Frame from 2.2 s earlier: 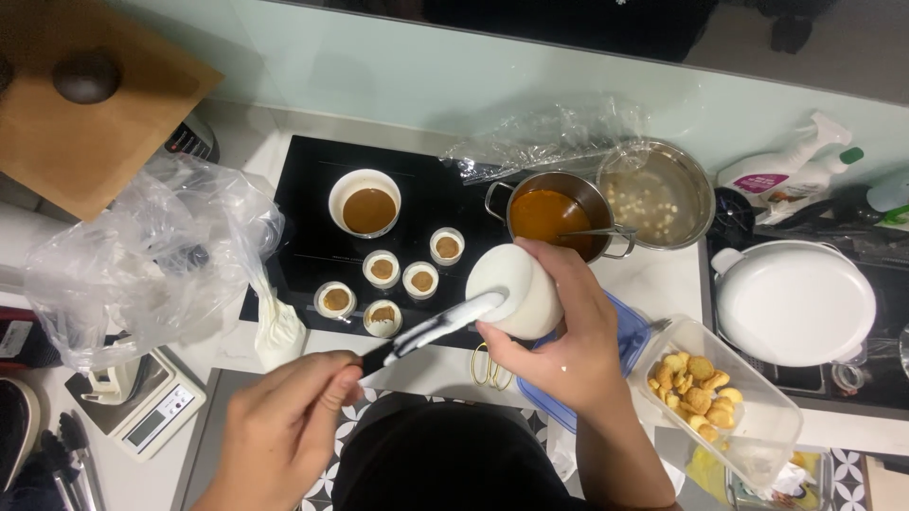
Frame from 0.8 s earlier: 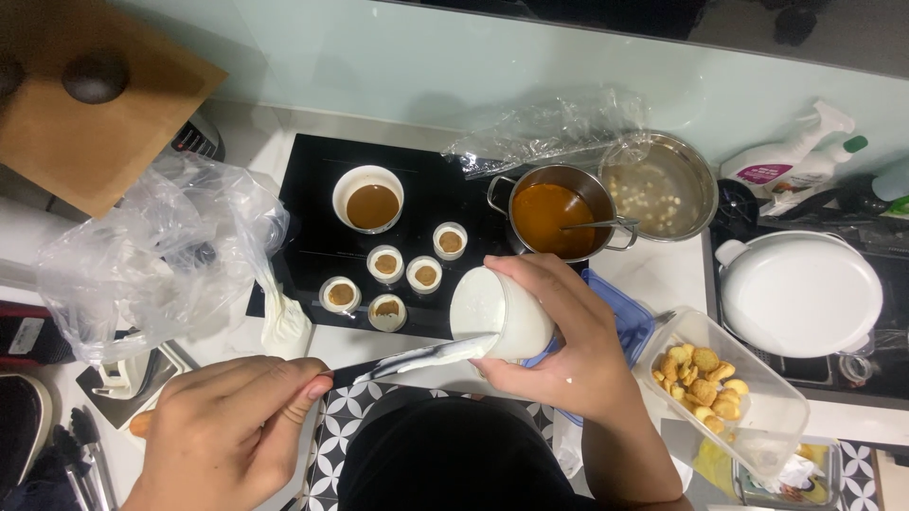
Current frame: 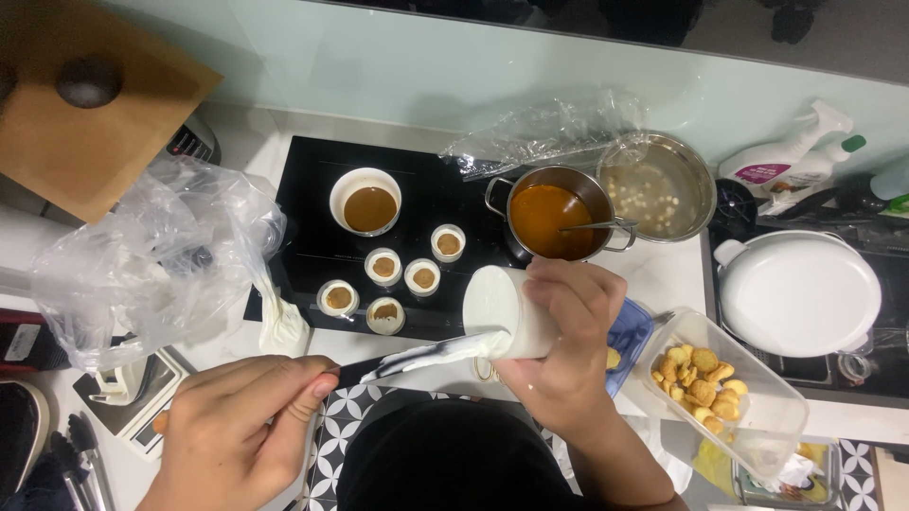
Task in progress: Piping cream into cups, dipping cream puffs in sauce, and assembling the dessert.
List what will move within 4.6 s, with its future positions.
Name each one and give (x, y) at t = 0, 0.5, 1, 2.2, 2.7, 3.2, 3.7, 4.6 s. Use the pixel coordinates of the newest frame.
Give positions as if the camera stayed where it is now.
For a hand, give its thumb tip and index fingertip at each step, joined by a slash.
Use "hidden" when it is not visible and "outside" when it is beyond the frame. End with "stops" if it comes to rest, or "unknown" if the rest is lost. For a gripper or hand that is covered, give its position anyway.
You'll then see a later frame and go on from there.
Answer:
cream-filled cup with smooth top: (508, 312) (511, 308) (502, 302) (541, 303) (564, 299) (550, 285) (578, 283) (542, 295)
metal spatula with wooden handle: (372, 369) (364, 365) (365, 355) (450, 320) (431, 332) (454, 347) (468, 349) (487, 307)
left hand: (325, 376)/(321, 366) (320, 375)/(318, 362) (317, 367)/(316, 355) (388, 365)/(418, 319) (346, 376)/(389, 333) (393, 403)/(427, 352) (387, 385)/(434, 347) (427, 348)/(466, 307)
right hand: (488, 337)/(537, 282) (487, 322)/(537, 265) (472, 339)/(531, 262) (490, 344)/(560, 247) (523, 346)/(562, 246) (509, 339)/(540, 242) (513, 296)/(611, 240) (492, 317)/(574, 252)

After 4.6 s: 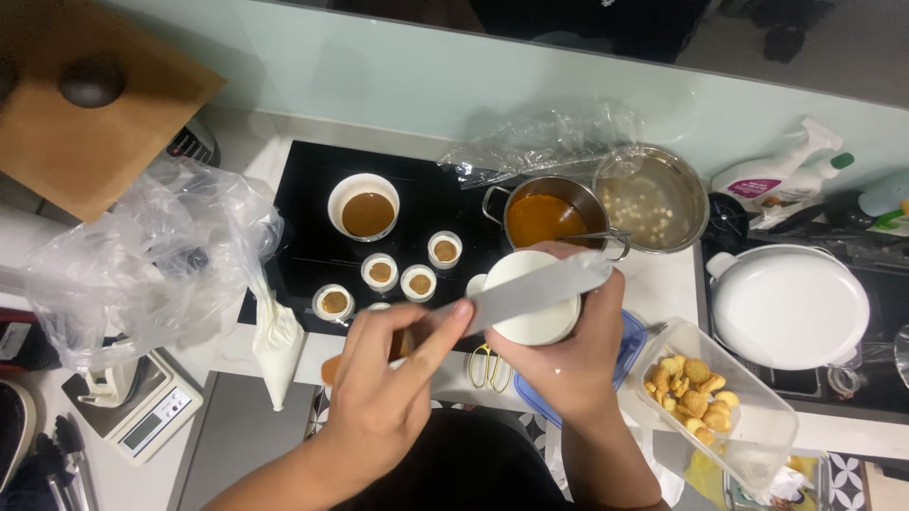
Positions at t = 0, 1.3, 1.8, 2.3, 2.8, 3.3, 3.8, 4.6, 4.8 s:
cream-filled cup with smooth top: (534, 299) (514, 345) (495, 291) (505, 270) (486, 251) (449, 318) (420, 323) stops
metal spatula with wooden handle: (480, 311) (478, 291) (439, 255) (409, 264) (474, 312) (353, 295) (308, 334) (546, 214) (521, 230)
left hand: (420, 351)/(460, 310) (434, 322)/(435, 330) (416, 312)/(427, 317) (406, 318)/(414, 322) (448, 354)/(454, 349) (347, 336)/(358, 340) (328, 354)/(327, 349) (530, 231)/(525, 212) (421, 277)/(409, 267)
right hand: (484, 321)/(565, 257) (557, 388)/(472, 331) (525, 328)/(478, 255) (469, 299)/(519, 237) (456, 280)/(515, 224) (436, 337)/(446, 294) (426, 344)/(441, 289) (660, 332)/(576, 295) (605, 309)/(529, 286)

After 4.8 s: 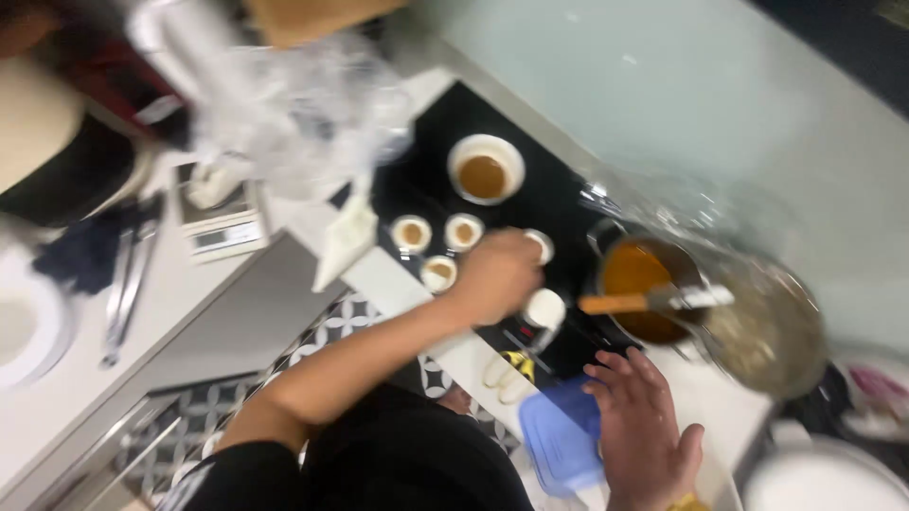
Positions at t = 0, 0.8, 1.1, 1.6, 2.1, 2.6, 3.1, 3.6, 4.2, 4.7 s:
dark blue cloth: (85, 247) (8, 232) (123, 248) (130, 263) stops
piping bag of white cream: (348, 234) (348, 234) (348, 234) (348, 234) (359, 245) (472, 269) (337, 213) (281, 201) (313, 241) (320, 250)
cup with cream and brown filling: (439, 273) (439, 273) (439, 273) (439, 273) (439, 273) (439, 273) (439, 273) (447, 289) (449, 319) (461, 329)
left hand: (526, 272)/(523, 256) (28, 255)/outside (118, 254)/(94, 251) (362, 225)/(351, 231) (379, 233)/(385, 255) (474, 284)/(473, 293) (303, 171)/(332, 186) (131, 80)/(197, 153) (137, 32)/(194, 168) (135, 43)/(185, 185)
right hand: (702, 424)/(628, 348) (221, 193)/(175, 234) (168, 245)/(135, 269) (441, 207)/(435, 201) (511, 216)/(489, 210) (603, 184)/(548, 240) (432, 261)/(476, 230) (426, 308)/(451, 264) (479, 359)/(487, 270) (432, 380)/(486, 278)

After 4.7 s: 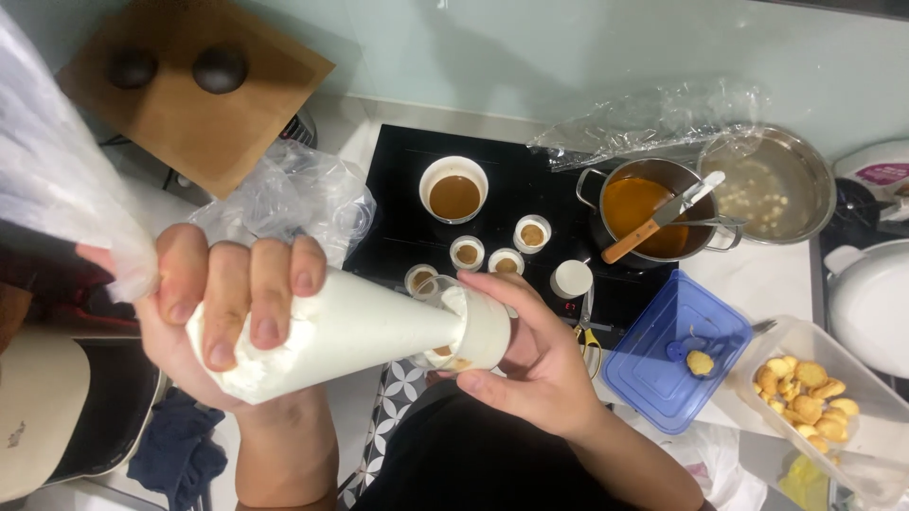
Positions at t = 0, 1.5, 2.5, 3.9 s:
piping bag of white cream: (320, 326) (312, 335) (306, 345) (317, 345)
cup with cream and brown filling: (469, 328) (455, 354) (458, 348) (465, 345)
left hand: (97, 246)/(186, 329) (99, 239)/(170, 328) (83, 251)/(156, 342) (80, 229)/(159, 336)
right hand: (466, 381)/(466, 275) (503, 346)/(455, 291) (495, 366)/(460, 295) (514, 335)/(459, 295)

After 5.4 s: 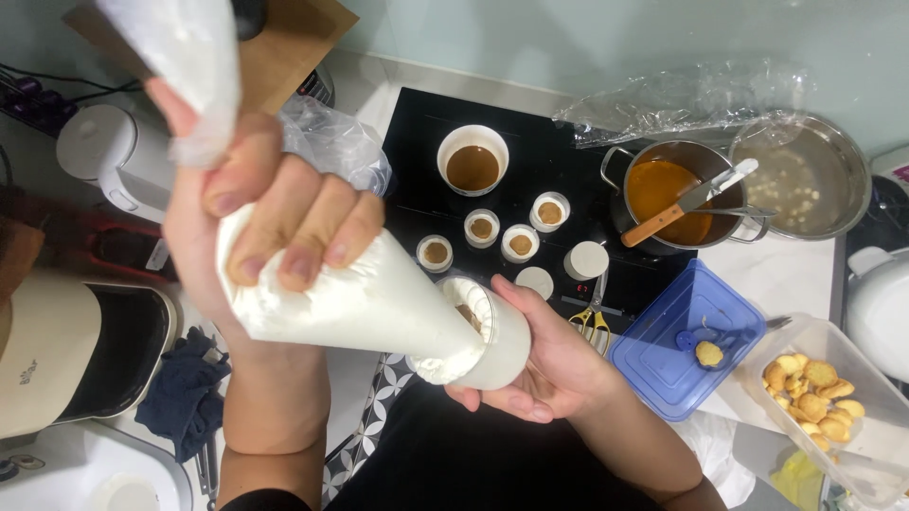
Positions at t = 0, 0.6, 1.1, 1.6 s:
piping bag of white cream: (334, 291) (334, 281) (336, 307) (346, 338)
cup with cream and brown filling: (476, 335) (483, 331) (489, 320) (495, 318)
left hand: (155, 92)/(208, 234) (140, 71)/(200, 209) (122, 114)/(206, 258) (44, 214)/(213, 318)
right hand: (502, 274)/(435, 333) (502, 272)/(437, 334) (512, 270)/(448, 315) (528, 276)/(475, 284)

